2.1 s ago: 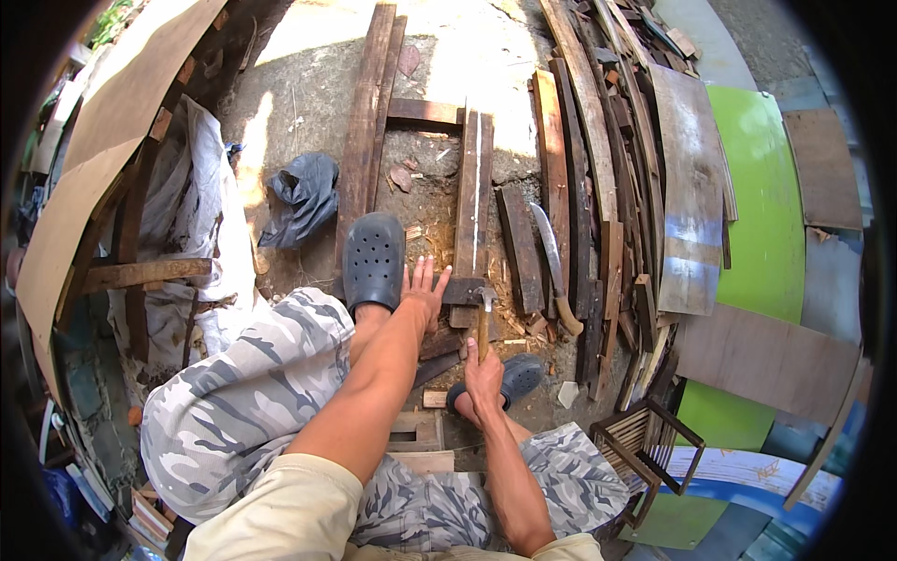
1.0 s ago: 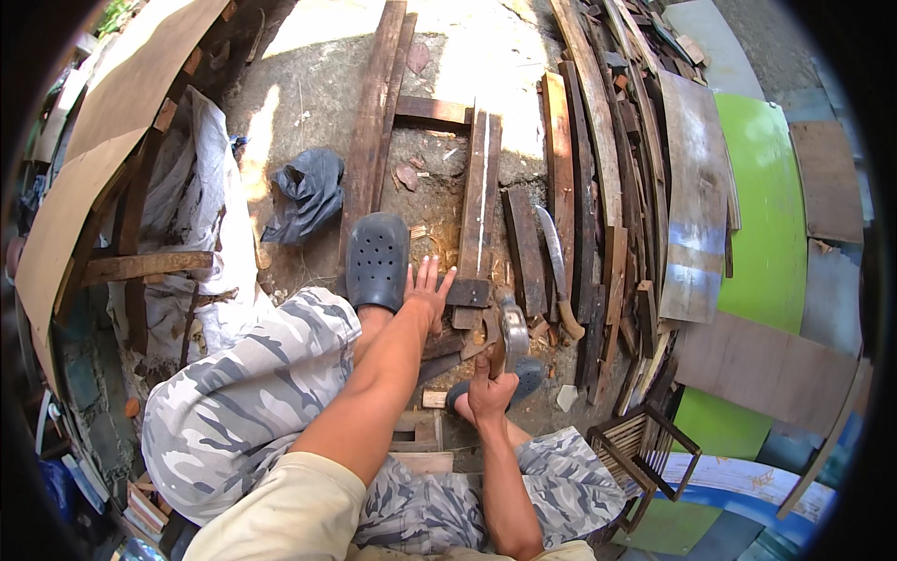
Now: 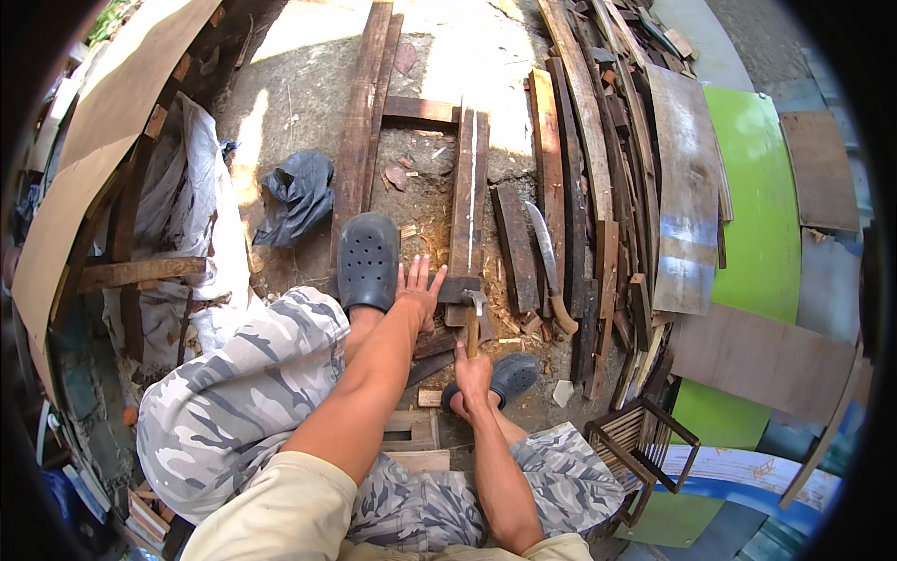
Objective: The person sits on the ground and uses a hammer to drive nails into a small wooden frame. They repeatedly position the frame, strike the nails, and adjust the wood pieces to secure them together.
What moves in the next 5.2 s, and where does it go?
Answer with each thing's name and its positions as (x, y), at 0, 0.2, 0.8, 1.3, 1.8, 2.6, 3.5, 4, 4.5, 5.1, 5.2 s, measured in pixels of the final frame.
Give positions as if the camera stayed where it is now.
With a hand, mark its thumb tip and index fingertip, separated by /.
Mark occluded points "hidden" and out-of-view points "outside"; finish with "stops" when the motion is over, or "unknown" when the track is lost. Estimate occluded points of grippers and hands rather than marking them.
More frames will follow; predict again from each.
claw hammer with wooden handle: (472, 328) (500, 329) (505, 358) (474, 330) (473, 320) (472, 325) (468, 329) (471, 349) (515, 428) (515, 388) (514, 391)
right hand: (459, 340)/(464, 358) (484, 330)/(483, 352) (483, 339)/(477, 350) (463, 343)/(465, 357) (464, 333)/(465, 344) (461, 338)/(461, 348) (461, 337)/(459, 348) (464, 368)/(467, 374) (504, 450)/(509, 443) (492, 415)/(481, 410) (490, 407)/(477, 406)

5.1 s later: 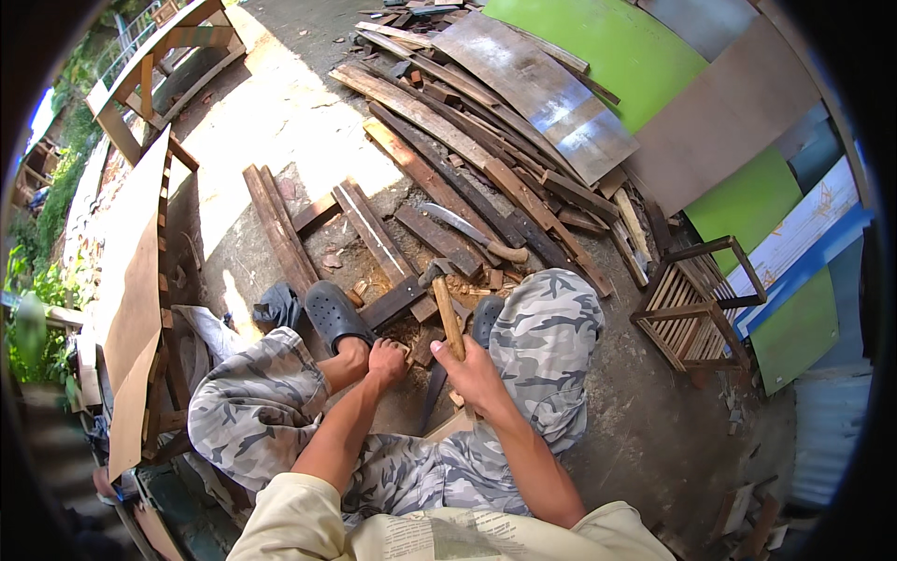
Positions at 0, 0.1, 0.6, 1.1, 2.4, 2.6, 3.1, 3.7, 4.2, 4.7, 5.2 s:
claw hammer with wooden handle: (448, 317) (445, 318) (420, 330) (453, 321) (448, 341) (446, 343) (449, 344) (423, 375) (432, 392) (416, 411) (415, 395)
left hand: (408, 362)/(401, 359) (408, 364)/(399, 367) (412, 383)/(398, 387) (393, 339)/(364, 312) (398, 304)/(373, 327) (397, 305)/(372, 328) (395, 303)/(372, 326) (353, 335)/(322, 344) (379, 356)/(350, 363) (379, 362)/(345, 361) (338, 363)/(323, 366)
right hand: (436, 345)/(446, 353) (429, 339)/(431, 348) (408, 338)/(415, 348) (445, 328)/(449, 338) (435, 360)/(440, 364) (435, 364)/(439, 367) (438, 364)/(443, 370) (436, 395)/(450, 385) (454, 407)/(456, 400) (438, 418)/(432, 410) (419, 383)/(428, 380)

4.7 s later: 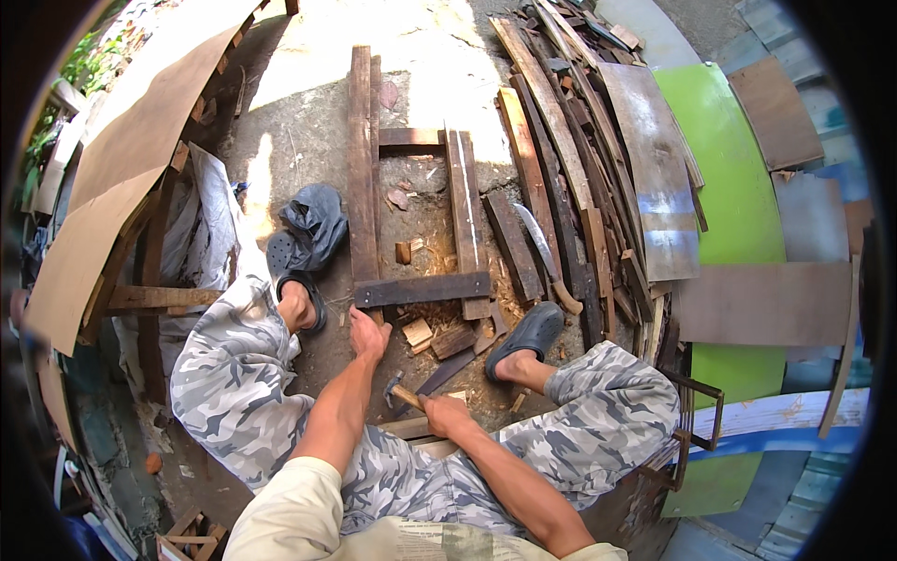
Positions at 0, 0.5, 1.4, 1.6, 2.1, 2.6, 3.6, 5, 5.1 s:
claw hammer with wooden handle: (412, 400) (415, 382) (435, 381) stops
left hand: (389, 327)/(352, 306) (347, 308)/(325, 300) (372, 236)/(337, 220) (377, 237)/(343, 219) (377, 235)/(343, 220) (378, 236)/(343, 222) (348, 317)/(355, 323) (346, 319)/(359, 315) (345, 319)/(358, 314)
right hand: (432, 417)/(427, 405) (425, 373)/(433, 372) (456, 260)/(485, 250) (459, 266)/(488, 257) (461, 265)/(490, 256) (460, 264)/(490, 254) (496, 309)/(487, 312) (490, 311)/(476, 315) (489, 311)/(476, 314)

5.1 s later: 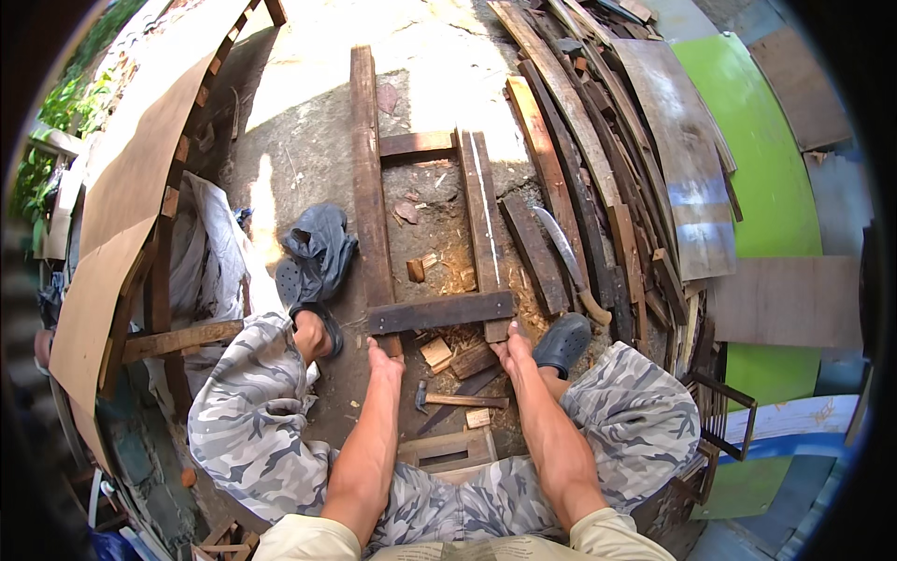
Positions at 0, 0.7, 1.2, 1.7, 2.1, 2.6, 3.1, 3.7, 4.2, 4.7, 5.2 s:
dark wooden frame with two crosspieces: (428, 223) (438, 219) (436, 219) (429, 221) (431, 224) (432, 228) (433, 244) (425, 246) (423, 234) stops
hand saw with wooden handle: (468, 388) (468, 388) (468, 388) (468, 388) (468, 388) (468, 388) (475, 386) (509, 382) (614, 322) (590, 377) (568, 372)
left hand: (366, 333)/(380, 327) (371, 323)/(385, 324) (383, 295)/(370, 301) (408, 341)/(361, 321) (405, 343)/(361, 325) (405, 349)/(364, 331) (407, 363)/(365, 346) (403, 362)/(359, 349) (411, 353)/(358, 338) (416, 356)/(363, 338) (406, 357)/(357, 345)
right hand: (515, 320)/(501, 322) (515, 315)/(512, 323) (487, 327)/(513, 313) (484, 332)/(522, 309) (484, 335)/(524, 309) (484, 342)/(521, 321) (515, 350)/(536, 339) (553, 353)/(562, 349) (662, 333)/(656, 335) (596, 389)/(595, 393) (619, 380)/(632, 386)

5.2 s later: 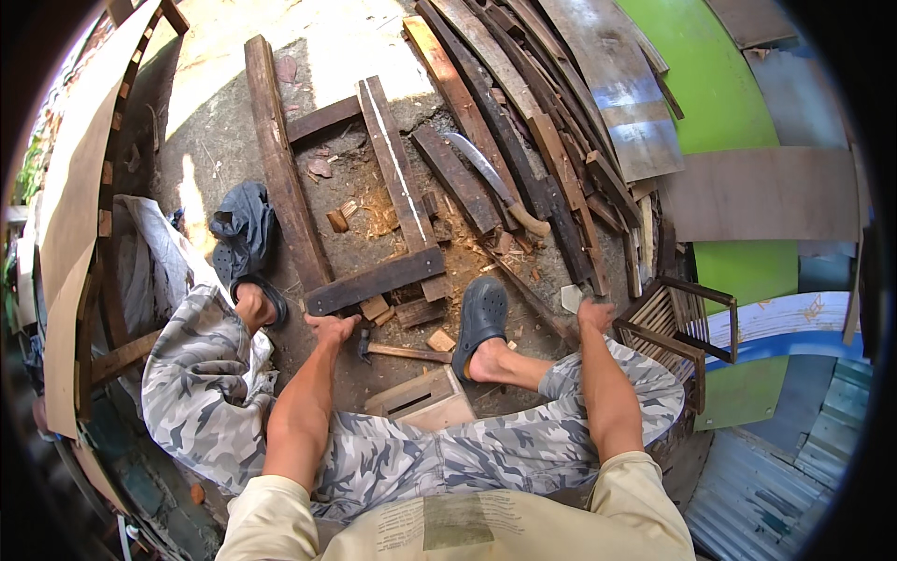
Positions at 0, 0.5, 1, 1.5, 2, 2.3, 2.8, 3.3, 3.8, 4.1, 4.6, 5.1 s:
dark wooden frame with two crosspieces: (346, 196) (343, 196) (343, 195) (343, 194) (341, 194) (342, 195) (346, 196) (345, 195) (353, 216) (352, 216) (363, 214) (363, 214)
left hand: (353, 317)/(304, 317) (357, 320)/(321, 323) (354, 324)/(320, 320) (354, 324)/(319, 321) (354, 323)/(318, 322) (349, 318)/(319, 321) (309, 319)/(333, 320) (309, 311)/(325, 328) (313, 330)/(331, 344) (320, 330)/(336, 346) (330, 328)/(343, 343) (328, 332)/(335, 339)
right hand: (582, 297)/(598, 302) (421, 286)/(455, 258) (426, 292)/(462, 268) (429, 295)/(457, 270) (428, 297)/(455, 275) (429, 286)/(457, 270) (438, 280)/(457, 276) (425, 289)/(441, 275) (427, 317)/(442, 303) (433, 311)/(448, 301) (443, 304)/(469, 288) (421, 335)/(422, 320)

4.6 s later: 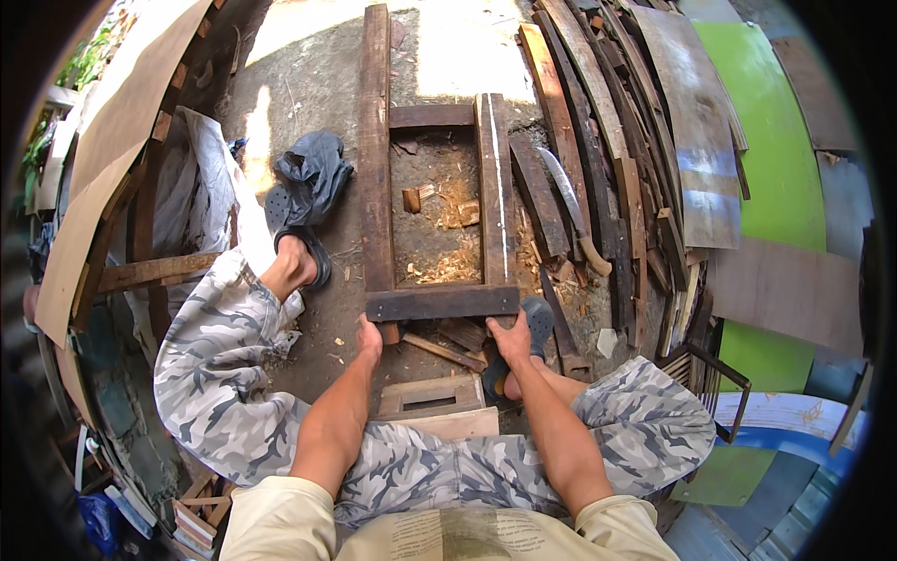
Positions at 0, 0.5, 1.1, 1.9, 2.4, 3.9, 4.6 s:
claw hammer with wooden handle: (436, 349) (436, 349) (428, 346) (404, 376) (404, 376) (404, 376) (400, 368)
short dark wood block: (464, 334) (463, 331) (443, 331) (394, 344) (394, 345) (402, 330) hidden
left hand: (361, 311)/(368, 329) (357, 315)/(361, 322) (422, 364)/(417, 339) (376, 357)/(369, 351) (373, 351)/(372, 349) (368, 317)/(362, 316) (357, 306)/(353, 312)
right hand: (490, 318)/(517, 307) (455, 341)/(460, 327) (435, 350)/(451, 330) (420, 353)/(413, 326) (409, 348)/(419, 343) (408, 336)/(416, 336) (427, 378)/(426, 372)

